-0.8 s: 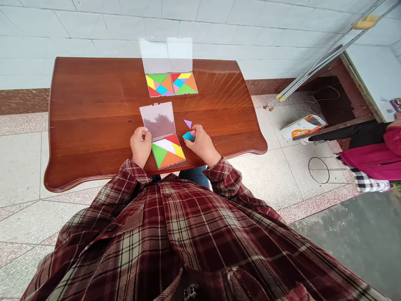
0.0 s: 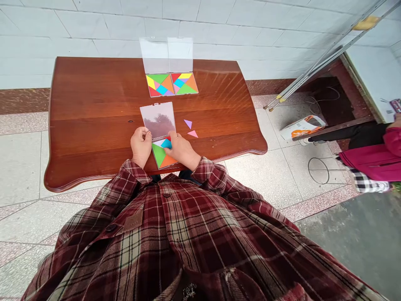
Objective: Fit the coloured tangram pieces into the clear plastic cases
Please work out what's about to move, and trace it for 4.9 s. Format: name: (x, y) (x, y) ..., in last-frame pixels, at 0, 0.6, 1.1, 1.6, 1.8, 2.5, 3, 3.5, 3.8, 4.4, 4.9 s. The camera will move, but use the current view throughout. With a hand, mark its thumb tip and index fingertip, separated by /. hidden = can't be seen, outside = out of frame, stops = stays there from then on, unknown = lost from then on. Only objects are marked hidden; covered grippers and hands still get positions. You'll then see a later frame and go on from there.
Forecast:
small pink triangle piece: (193, 134) (193, 134) (193, 134) (193, 134) (192, 134) (193, 134) (190, 134) (174, 146) (175, 146) (173, 146) (172, 148)
right hand: (167, 149)/(168, 138) (165, 148)/(165, 139) (168, 146)/(167, 139) (184, 137)/(184, 133) (198, 134)/(198, 129) (193, 136)/(193, 133) (193, 135)/(189, 137) (176, 147)/(177, 149) (177, 146)/(179, 149) (174, 148)/(175, 149) (174, 152)/(173, 148)

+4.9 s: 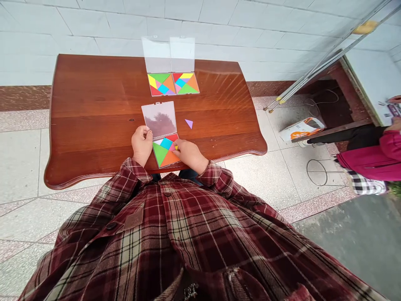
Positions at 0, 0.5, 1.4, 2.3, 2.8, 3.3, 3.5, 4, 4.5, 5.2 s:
clear plastic tangram case: (164, 136) (164, 136) (164, 136) (163, 130) (162, 132) (164, 136) (164, 136) (159, 134) (121, 89) (128, 74)
blue square tangram piece: (167, 144) (167, 144) (167, 144) (167, 144) (167, 144) (167, 144) (167, 144) (162, 141) (126, 95) (130, 82)
small pink triangle piece: (173, 147) (173, 149) (173, 149) (173, 149) (173, 149) (173, 149) (173, 149) (169, 147) (133, 101) (137, 86)
small purple triangle piece: (190, 123) (190, 123) (190, 126) (155, 139) (158, 141) (159, 141) (159, 141) (155, 139) (117, 93) (122, 78)
left hand: (150, 133)/(149, 132) (150, 133)/(149, 132) (150, 133)/(150, 132) (149, 133)/(149, 132) (148, 133)/(149, 132) (149, 133)/(150, 132) (148, 133)/(149, 132) (142, 130)/(142, 128) (104, 85)/(104, 82) (106, 62)/(109, 60)
right hand: (174, 151)/(174, 147) (179, 146)/(178, 144) (189, 127)/(188, 125) (156, 142)/(155, 145) (163, 139)/(160, 142) (176, 136)/(172, 139) (184, 138)/(181, 140) (189, 141)/(186, 141) (194, 145)/(190, 146) (195, 145)/(190, 147)

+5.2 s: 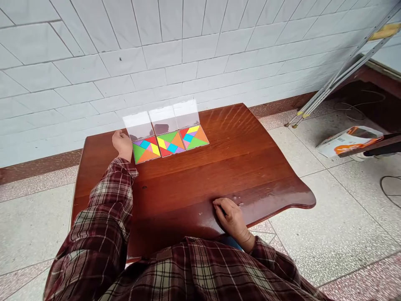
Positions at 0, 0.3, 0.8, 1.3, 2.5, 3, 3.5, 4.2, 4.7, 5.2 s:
clear plastic tangram case: (142, 139) (142, 138) (142, 138) (142, 138) (151, 135) (150, 135) (150, 135) (150, 135) (153, 137) (153, 137)
clear plastic tangram case: (167, 132) (168, 131) (168, 137) (179, 186) (178, 185) (178, 185) (178, 185) (178, 185) (178, 185) (181, 192)
clear plastic tangram case: (190, 126) (190, 126) (190, 126) (190, 126) (173, 128) (173, 129) (173, 129) (173, 129) (175, 132) (175, 132)
blue square tangram piece: (145, 145) (144, 144) (144, 144) (144, 144) (153, 142) stops
small pink triangle piece: (150, 148) (150, 148) (150, 149) (150, 149) (159, 146) (158, 146) (158, 146) (157, 145) (159, 148) (159, 148)
small purple triangle piece: (138, 143) (138, 142) (138, 142) (138, 142) (147, 140) (147, 140) (146, 140) (145, 139) (148, 141) (148, 141)
blue square tangram piece: (172, 148) (173, 148) (176, 153) (189, 209) (188, 208) (188, 208) (188, 208) (188, 208) (188, 208) (195, 211)
large orange triangle piece: (178, 140) (179, 141) (179, 146) (195, 196) (194, 196) (194, 196) (194, 196) (194, 196) (194, 196) (200, 199)
large green triangle piece: (168, 137) (171, 135) (170, 142) (182, 191) (181, 191) (181, 191) (181, 191) (181, 191) (181, 191) (187, 197)
yellow parallelogram piece: (161, 143) (161, 145) (162, 148) (172, 198) (173, 201) (173, 201) (173, 201) (173, 201) (173, 201) (181, 209)
small pink triangle piece: (167, 145) (169, 156) (174, 177) (180, 203) (181, 203) (181, 203) (181, 203) (181, 203) (181, 203) (189, 208)
small purple triangle piece: (179, 150) (180, 150) (181, 155) (197, 208) stops
red triangle piece: (165, 153) (166, 153) hidden hidden (179, 216) (179, 216) (179, 216) (179, 216) (179, 216) (190, 221)
left hand: (125, 134)/(127, 131) (164, 141)/(166, 143) (172, 159)/(173, 160) (185, 218)/(181, 222) (140, 149)/(145, 150) stops
right hand: (218, 205)/(212, 207) (218, 205)/(212, 206) (215, 203)/(210, 203) (216, 172)/(214, 172) (190, 135)/(186, 134) (191, 136)/(187, 135) (191, 136)/(187, 135) (190, 136)/(186, 135) (202, 160)/(200, 158) (195, 211)/(190, 203)

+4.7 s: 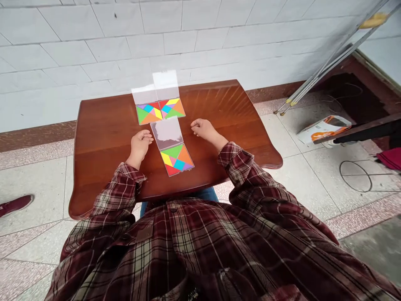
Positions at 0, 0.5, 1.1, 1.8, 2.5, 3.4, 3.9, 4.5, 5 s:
clear plastic tangram case: (172, 146) (173, 153) (174, 156) stops
blue square tangram piece: (179, 165) (184, 168) (184, 172) (185, 172) (184, 172) (205, 153) stops
large orange triangle piece: (185, 156) (189, 157) (189, 162) (189, 163) (189, 167) (189, 167) (187, 169) (192, 163) (208, 153)
large green triangle piece: (174, 151) (178, 157) (178, 159) (178, 158) (178, 162) stops
yellow parallelogram piece: (166, 159) (172, 167) (172, 169) stops
small pink triangle piece: (173, 161) (179, 167) (179, 169) (179, 169) (177, 172) stops
red triangle piece: (171, 171) (179, 177) (179, 180) (179, 180) (176, 183) stops
right hand: (193, 129)/(191, 127) (184, 171)/(180, 165) (186, 175)/(186, 164) (187, 176)/(182, 164) (183, 175)/(179, 165) (207, 149)/(207, 149) (185, 169)/(187, 157) (195, 161)/(193, 157) (213, 148)/(212, 144)

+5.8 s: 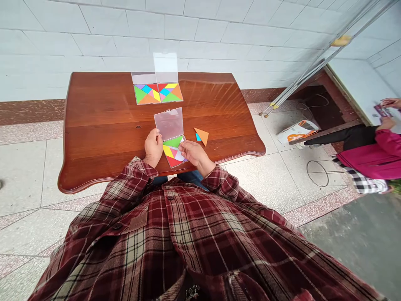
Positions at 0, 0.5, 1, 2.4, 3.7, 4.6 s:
large green triangle piece: (174, 142) (181, 139) (199, 131) (206, 124) stops
yellow parallelogram piece: (168, 151) (168, 151) (168, 151) (205, 127) (212, 121) (212, 121)
small purple triangle piece: (187, 157) (187, 157) (187, 157) (187, 157) (185, 156) (203, 132)
right hand: (179, 143)/(183, 142) (184, 139)/(188, 134) (195, 136)/(193, 134) (202, 131)/(207, 132) (186, 158)/(181, 153) (205, 131)/(202, 131)

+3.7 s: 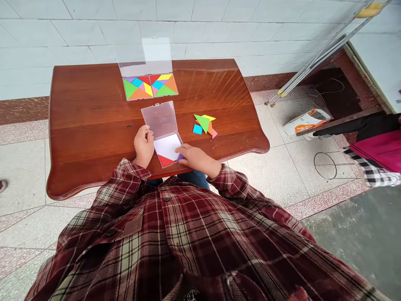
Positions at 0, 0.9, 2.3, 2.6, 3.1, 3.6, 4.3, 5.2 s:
small purple triangle piece: (180, 156) (200, 129) stops
red triangle piece: (164, 161) (164, 161) (164, 159) (182, 141) (206, 139) stops
left hand: (150, 134)/(150, 129) (150, 133)/(150, 128) (150, 133)/(151, 128) (149, 134)/(150, 128) (147, 134)/(147, 128) (144, 134)/(142, 126) (165, 162)/(161, 155) (161, 162)/(161, 158)
right hand: (181, 158)/(177, 153) (202, 128)/(199, 127) (162, 164)/(165, 161) (182, 142)/(184, 145) (206, 137)/(211, 138) (209, 138)/(213, 135) (201, 124)/(205, 115) (204, 143)/(203, 136)

